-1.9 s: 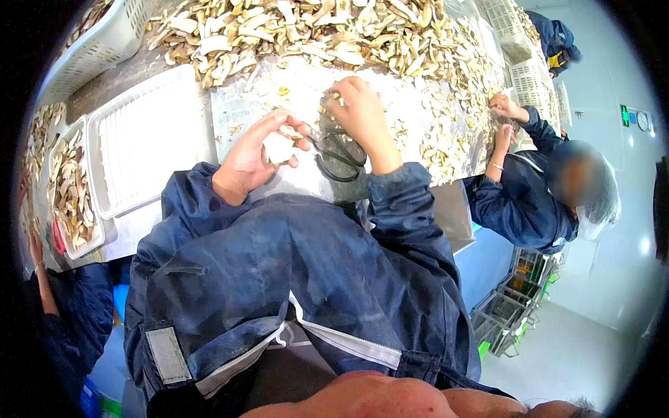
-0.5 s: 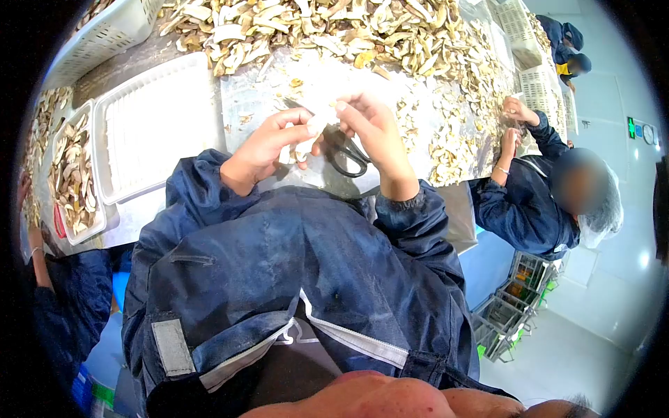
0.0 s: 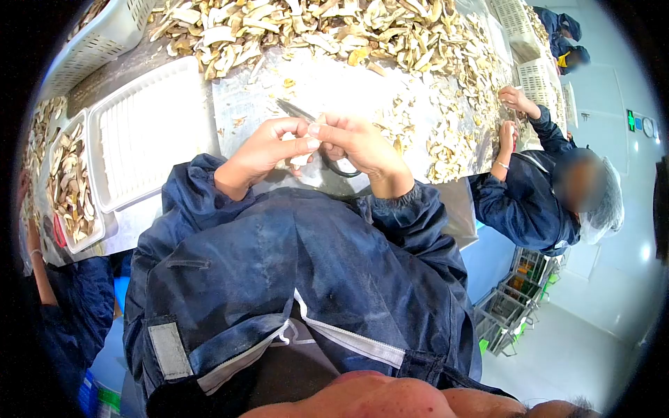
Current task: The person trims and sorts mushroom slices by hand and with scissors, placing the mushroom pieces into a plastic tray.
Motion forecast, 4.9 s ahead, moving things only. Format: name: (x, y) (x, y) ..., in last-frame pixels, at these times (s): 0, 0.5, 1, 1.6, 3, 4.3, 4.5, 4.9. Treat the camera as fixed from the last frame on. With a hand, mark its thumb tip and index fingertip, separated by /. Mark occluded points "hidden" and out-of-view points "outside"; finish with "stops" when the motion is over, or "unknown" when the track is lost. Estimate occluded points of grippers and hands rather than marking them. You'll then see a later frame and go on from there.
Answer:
small bunch of pale mushroom slices: (299, 153) (281, 141) (146, 119) (141, 133) stops
left hand: (316, 140)/(313, 146) (291, 113)/(299, 119) (155, 109)/(140, 95) (291, 101)/(303, 105) (301, 107)/(311, 104) (282, 102)/(293, 105) stops
right hand: (313, 129)/(313, 138) (377, 75)/(386, 69) (374, 87)/(370, 92) (354, 62)/(366, 57) (315, 106)/(313, 109) (320, 66)/(320, 56) (323, 90)/(323, 80) (328, 82)/(335, 78)

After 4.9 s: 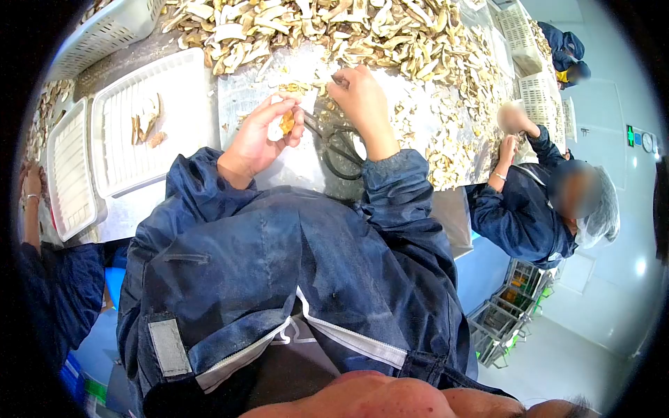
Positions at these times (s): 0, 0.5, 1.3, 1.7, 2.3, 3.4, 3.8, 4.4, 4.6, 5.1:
small round mushroom piece: hidden hidden hidden hidden hidden hidden (284, 158) (308, 169) stops
left hand: (287, 103)/(295, 102) (287, 102)/(294, 94) (291, 103)/(298, 95) (293, 102)/(304, 99) (292, 103)/(308, 103) (287, 98)/(302, 100) (287, 99)/(308, 104) (276, 93)/(302, 99) (278, 94)/(303, 99) (280, 97)/(301, 100)
right hand: (333, 85)/(340, 81) (341, 90)/(344, 96) (304, 90)/(305, 82) (352, 69)/(362, 71) (362, 53)/(371, 45) (333, 91)/(339, 88) (345, 87)/(354, 82) (342, 68)/(348, 62) (341, 78)/(346, 76) (306, 181)/(312, 166)

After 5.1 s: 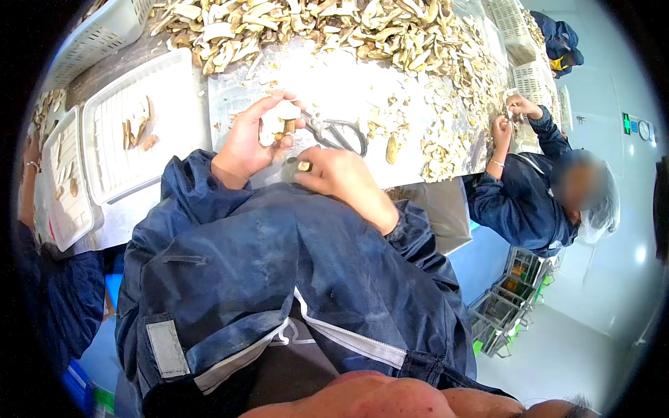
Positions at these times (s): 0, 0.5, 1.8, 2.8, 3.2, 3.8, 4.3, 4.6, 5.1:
bunch of white and brown mushroom slices: (279, 122) (282, 120) (125, 134) (130, 138) stops
small round mushroom piece: (303, 165) hidden (295, 175) (270, 136) (295, 141) hidden hidden hidden hidden
long yellow mushroom slice: hidden hidden hidden hidden hidden hidden hidden (419, 27) (308, 100)
left hand: (271, 93)/(292, 96) (274, 92)/(300, 98) (104, 126)/(118, 103) (276, 122)/(286, 127) (306, 126)/(313, 134) (312, 127)/(320, 136) (312, 125)/(321, 132) (313, 127)/(322, 133) (296, 103)/(304, 106)
right hand: (301, 177)/(306, 162) (309, 129)/(317, 115) (291, 183)/(289, 163) (359, 110)/(365, 102) (423, 79)/(435, 67) (361, 42)/(375, 17) (415, 25)/(426, 22) (406, 35)/(414, 33) (310, 100)/(309, 98)

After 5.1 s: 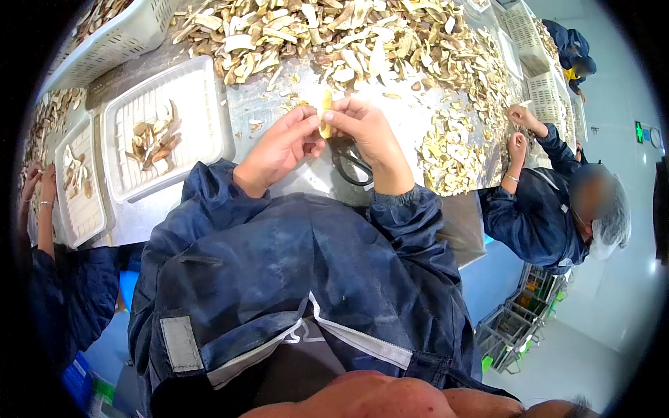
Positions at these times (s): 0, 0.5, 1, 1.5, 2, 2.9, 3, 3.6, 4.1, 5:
long yellow mushroom slice: (326, 114) (324, 118) (327, 132) (379, 126) hidden hidden hidden hidden hidden hidden
bunch of cream and yellow mushroom slices: hidden hidden hidden hidden (381, 63) (295, 144) (296, 144) (314, 147) (301, 140) (307, 147)
left hand: (315, 117)/(323, 119) (314, 119)/(318, 120) (310, 116)/(317, 118) (323, 125)/(331, 122) (303, 117)/(317, 111) (301, 113)/(306, 119) (304, 114)/(308, 118) (327, 138)/(327, 136) (310, 116)/(311, 120) (323, 133)/(322, 138)
right hand: (328, 113)/(327, 111) (325, 116)/(324, 116) (328, 124)/(323, 131) (376, 111)/(378, 111) (373, 73)/(379, 70) (371, 93)/(374, 89) (360, 103)/(357, 98) (337, 133)/(327, 132) (352, 165)/(350, 135) (348, 180)/(347, 161)

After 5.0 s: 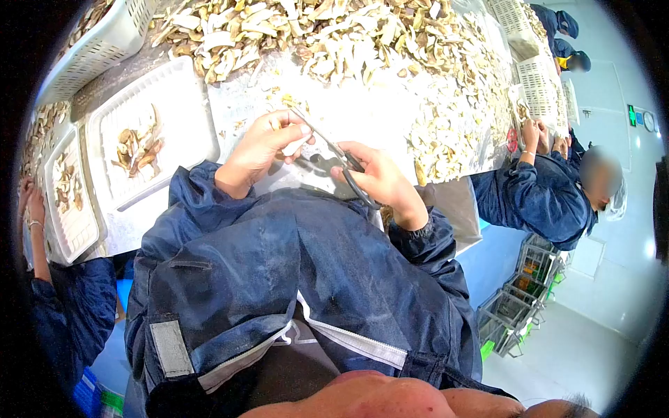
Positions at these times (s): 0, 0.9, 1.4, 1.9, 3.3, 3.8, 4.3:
bunch of cream and yellow mushroom slices: (292, 141) (283, 137) (281, 138) (276, 134) (274, 126) (274, 134) (121, 130)
left hand: (307, 126)/(307, 131) (288, 113)/(300, 109) (290, 114)/(294, 113) (293, 110)/(298, 102) (269, 97)/(284, 92) (272, 106)/(284, 101) (132, 116)/(121, 108)
right hand: (336, 172)/(334, 152) (343, 75)/(351, 78) (339, 72)/(347, 76) (308, 113)/(313, 108) (347, 84)/(343, 88) (337, 58)/(351, 60) (347, 63)/(343, 75)

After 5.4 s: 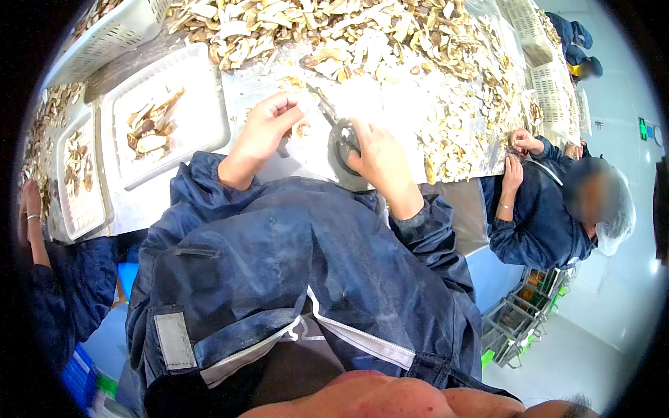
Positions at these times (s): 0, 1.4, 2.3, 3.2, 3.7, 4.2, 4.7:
black-handled scissors: (338, 127) (350, 140) (340, 151) stops
white mushroom slice: (301, 104) (294, 109) (306, 111) (329, 118) (316, 121) (369, 117) hidden
left hand: (303, 108)/(306, 111) (294, 108)/(297, 107) (301, 112)/(302, 105) (298, 109)/(306, 105) (314, 126)/(312, 133) (315, 129)/(304, 133) (297, 95)/(296, 101)
right hand: (357, 150)/(356, 123) (342, 156)/(351, 139) (315, 125)/(315, 127) (332, 112)/(330, 117) (324, 112)/(323, 117) (363, 125)/(372, 117) (336, 100)/(341, 104)

